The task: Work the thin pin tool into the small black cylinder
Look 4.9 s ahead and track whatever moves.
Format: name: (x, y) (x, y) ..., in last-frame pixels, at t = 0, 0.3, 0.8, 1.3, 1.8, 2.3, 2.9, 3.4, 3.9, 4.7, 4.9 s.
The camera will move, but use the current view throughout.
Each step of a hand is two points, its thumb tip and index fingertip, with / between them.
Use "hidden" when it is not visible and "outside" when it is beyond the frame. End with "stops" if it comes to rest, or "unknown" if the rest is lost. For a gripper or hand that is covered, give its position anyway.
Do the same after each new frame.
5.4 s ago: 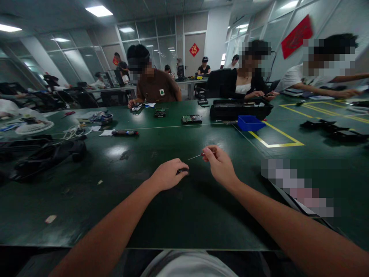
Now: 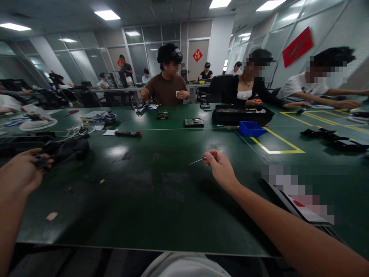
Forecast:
small black cylinder: (42, 162) (116, 151) (152, 158) (183, 164) stops
left hand: (52, 158)/(52, 150) (118, 150)/(121, 138) (185, 161)/(188, 151) (186, 168)/(189, 160) (187, 168)/(190, 158) (186, 167)/(188, 158) (186, 165)/(188, 156) (187, 167)/(190, 158) stops

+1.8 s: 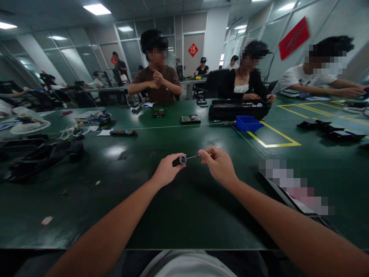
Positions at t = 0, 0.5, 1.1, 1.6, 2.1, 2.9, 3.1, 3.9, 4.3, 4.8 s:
small black cylinder: (180, 161) (179, 161) (179, 158) (180, 161) (179, 160) (179, 160) (178, 161) (180, 163) (174, 154) (179, 161)
left hand: (184, 165)/(186, 155) (182, 165)/(185, 155) (182, 162)/(185, 153) (184, 165)/(186, 156) (184, 165)/(186, 155) (183, 164)/(186, 155) (182, 165)/(185, 156) (183, 168)/(186, 160) (178, 158)/(178, 148) (186, 165)/(184, 162)
right hand: (199, 151)/(199, 156) (200, 152)/(196, 156) (203, 148)/(201, 151) (204, 147)/(202, 151) (200, 151)/(200, 153) (207, 145)/(205, 152) (207, 145)/(204, 150) (199, 152)/(198, 155) (203, 149)/(200, 152) (205, 148)/(203, 150)

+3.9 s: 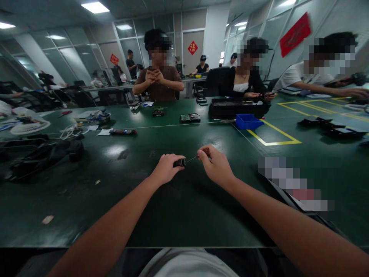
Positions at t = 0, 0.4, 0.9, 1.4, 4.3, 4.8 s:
small black cylinder: (180, 162) (173, 153) (179, 160) (182, 160) hidden hidden
left hand: (183, 167)/(186, 159) (178, 157)/(177, 147) (185, 164)/(184, 160) (188, 164)/(186, 162) unknown

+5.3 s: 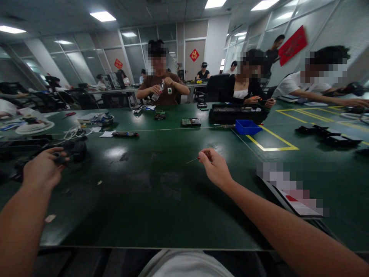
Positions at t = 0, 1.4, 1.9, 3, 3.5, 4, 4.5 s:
right hand: (200, 153)/(198, 156) (200, 155)/(198, 154) (196, 156)/(200, 160) (198, 161)/(194, 159) (196, 157)/(196, 158) (204, 149)/(201, 154) (197, 154)/(198, 158)

